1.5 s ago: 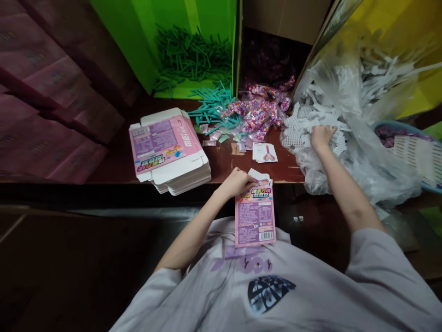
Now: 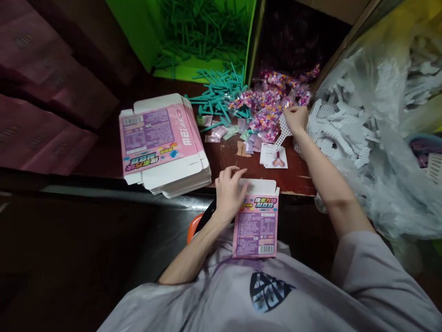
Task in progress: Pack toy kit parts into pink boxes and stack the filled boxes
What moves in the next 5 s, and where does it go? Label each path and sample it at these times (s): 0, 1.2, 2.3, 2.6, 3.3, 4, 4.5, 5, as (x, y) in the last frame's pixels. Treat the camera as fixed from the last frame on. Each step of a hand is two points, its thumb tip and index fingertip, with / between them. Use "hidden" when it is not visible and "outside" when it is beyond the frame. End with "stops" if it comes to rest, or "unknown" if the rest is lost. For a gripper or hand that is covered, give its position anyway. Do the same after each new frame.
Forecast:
pink toy kit box: (257, 223) (258, 231) (256, 237) (262, 239) (254, 256) (253, 277) hidden hidden
white plastic pegboard: (283, 131) (281, 176) hidden hidden hidden hidden hidden hidden
bag of colorful beads: (294, 100) (255, 182) hidden hidden hidden hidden hidden hidden
left hand: (248, 180)/(246, 171) (254, 169)/(259, 167) (247, 196)/(253, 198) unknown
right hand: (286, 109)/(285, 115) (277, 167)/(275, 158) (266, 201)/(263, 197) (289, 200)/(271, 189) (279, 220)/(270, 215) (276, 235)/(273, 232) (295, 227)/(303, 200) (245, 188)/(246, 175)

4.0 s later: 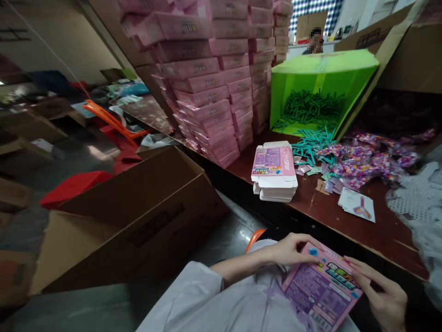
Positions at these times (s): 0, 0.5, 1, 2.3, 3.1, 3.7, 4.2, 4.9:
pink toy kit box: (322, 286) (242, 145) outside hidden hidden hidden hidden hidden
pink toy kit box: (274, 162) (274, 162) (274, 162) (328, 200) (325, 248) (323, 253) (322, 255) (336, 261)
right hand: (351, 273)/(347, 266) (383, 268)/(398, 243) (329, 205)/(329, 197) (352, 226)/(351, 220) (365, 229)/(366, 222) (357, 232)/(357, 232) (363, 230)/(356, 243) (377, 202)/(379, 202)

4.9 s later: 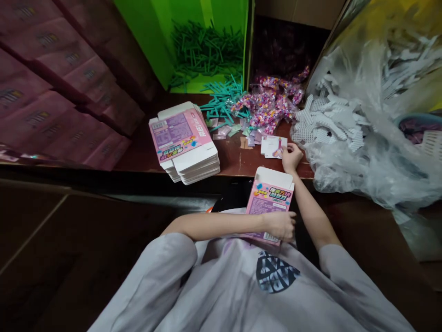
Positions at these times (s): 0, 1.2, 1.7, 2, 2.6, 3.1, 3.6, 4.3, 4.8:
white plastic pegboard: hidden (304, 118) (274, 123) (263, 131) (320, 109) (320, 150) (290, 155) (277, 172) hidden
bag of colorful beads: hidden hidden hidden hidden (303, 90) (299, 139) (268, 155) (259, 153) (264, 177)
left hand: (299, 217)/(289, 223) (264, 164)/(263, 164) (226, 126)/(228, 124) (234, 127)/(226, 126) (241, 130)/(238, 127) (262, 156)/(261, 151) (257, 164)/(255, 155) (258, 155)/(250, 154) (259, 175)/(260, 174)
right hand: (284, 146)/(285, 144) (299, 127)/(307, 124) (279, 124)/(276, 120) (264, 122)/(264, 120) (302, 100)/(304, 107) (308, 133)/(316, 148) (274, 147)/(283, 157) (278, 163)/(282, 159) (277, 180)/(279, 187)

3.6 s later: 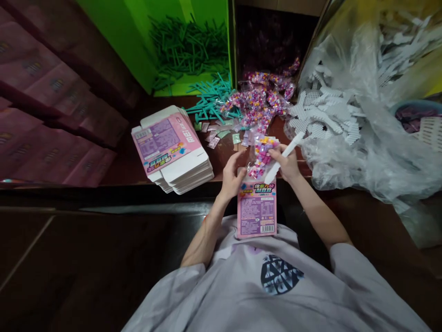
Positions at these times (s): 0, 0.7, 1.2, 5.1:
white plastic pegboard: (285, 155) (274, 172) hidden hidden
bag of colorful beads: (262, 157) (253, 155) (260, 179) hidden
left hand: (251, 167)/(249, 157) (251, 157)/(244, 157) (255, 177)/(256, 176) unknown
right hand: (267, 148)/(279, 158) (274, 163)/(278, 159) (274, 181)/(277, 188) unknown

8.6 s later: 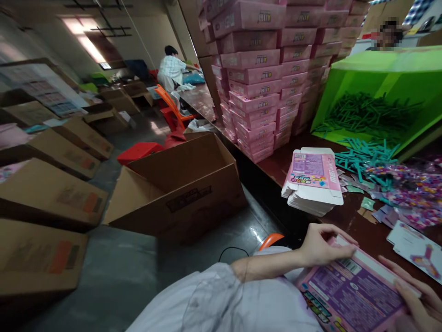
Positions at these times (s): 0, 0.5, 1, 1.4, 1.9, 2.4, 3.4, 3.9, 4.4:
pink toy kit box: (356, 297) (354, 284) (339, 270) (362, 286) stops
white instruction card: (418, 249) (418, 249) (410, 236) (411, 238) (418, 240) (408, 272) hidden hidden hidden
left hand: (360, 249)/(356, 245) (345, 241)/(349, 245) outside (375, 208)/(375, 195) (368, 206)/(372, 202) (357, 211)/(355, 204) (376, 179)/(374, 173) (364, 171)/(366, 179) (407, 244)/(376, 229)
right hand: (394, 269)/(395, 276) outside/(403, 278) (414, 235)/(429, 235) (414, 239)/(431, 238) (441, 241)/outside (398, 256)/(403, 259) outside (422, 222)/(434, 229) (438, 224)/(440, 225)

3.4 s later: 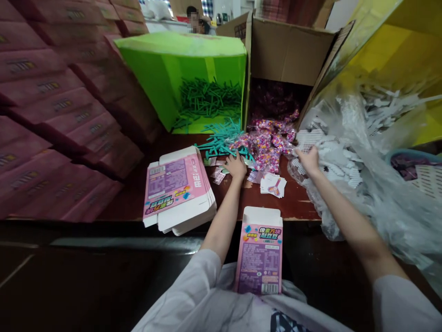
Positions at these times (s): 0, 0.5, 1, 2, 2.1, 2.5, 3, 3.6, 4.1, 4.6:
pink toy kit box: (260, 255) (260, 255) (260, 255) (260, 255) (260, 255) (260, 255) (260, 255) (260, 255) (267, 262) (268, 272)
white plastic pegboard: (307, 142) (282, 160) (283, 161) (311, 179) (309, 179) (273, 195) (280, 218) (277, 220) hidden hidden
bag of colorful beads: hidden hidden hidden (277, 188) (276, 188) (238, 184) (258, 197) (258, 207) hidden hidden
teal plastic tool: hidden hidden (274, 230) (261, 210) (260, 216) hidden hidden hidden hidden hidden
left hand: (240, 158)/(238, 153) (230, 157)/(234, 162) (263, 206)/(247, 208) (252, 201)/(260, 198) (259, 209)/(264, 202) (242, 190)/(236, 186) (253, 201)/(251, 190) (254, 208)/(254, 187) (261, 220)/(259, 232) (250, 233)/(258, 220)
right hand: (297, 150)/(302, 146) (273, 170)/(278, 170) (277, 167)/(279, 166) (294, 195)/(296, 189) (292, 196)/(293, 190) (282, 198)/(276, 193) (286, 216)/(284, 205) (275, 221)/(276, 216) (274, 218)/(274, 224) (285, 233)/(273, 230)

